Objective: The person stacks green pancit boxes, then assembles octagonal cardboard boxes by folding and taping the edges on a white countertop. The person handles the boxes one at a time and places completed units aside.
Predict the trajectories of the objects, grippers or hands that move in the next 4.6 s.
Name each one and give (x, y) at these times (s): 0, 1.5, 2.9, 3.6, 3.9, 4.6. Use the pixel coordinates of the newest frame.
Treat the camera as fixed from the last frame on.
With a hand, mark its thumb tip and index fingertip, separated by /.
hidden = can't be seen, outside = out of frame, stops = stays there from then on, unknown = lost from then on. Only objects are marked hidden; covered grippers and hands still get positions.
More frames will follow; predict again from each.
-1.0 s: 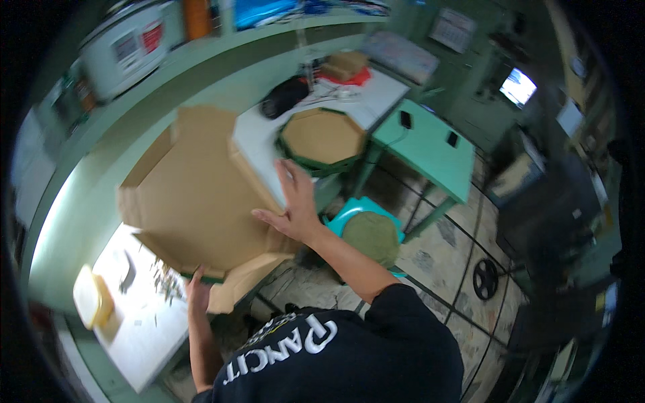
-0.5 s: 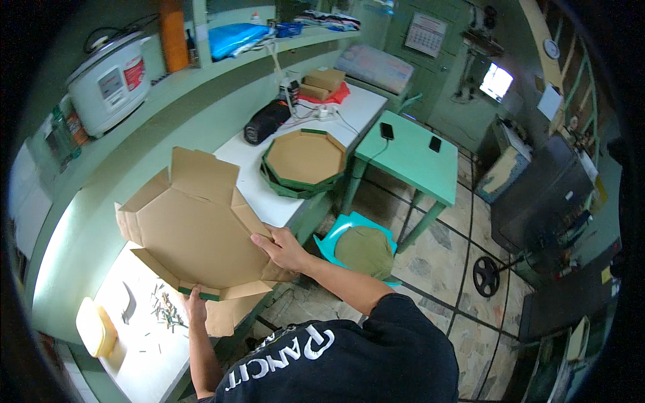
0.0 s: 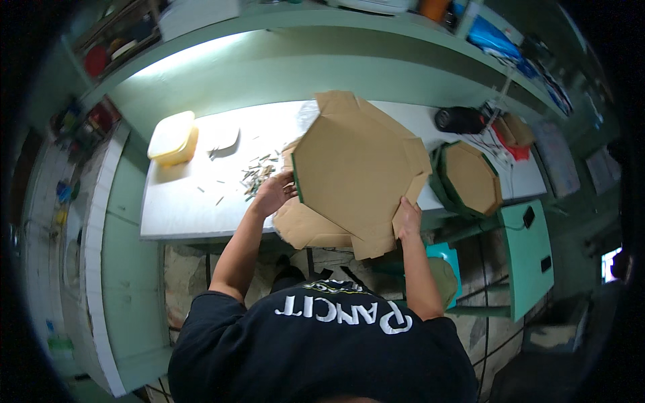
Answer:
partly folded octagonal cardboard box: (355, 171) (335, 180) (354, 142) (350, 160) (357, 172) (339, 184)
left hand: (288, 173)/(298, 174) (317, 228)/(320, 220) (319, 205)/(313, 201) (298, 192)/(298, 189) (292, 179)/(299, 179) (314, 223)/(318, 212)
right hand: (402, 197)/(400, 193) (361, 240)/(358, 215) (347, 213)/(347, 209) (404, 198)/(402, 193) (403, 202)/(403, 195) (375, 221)/(372, 214)

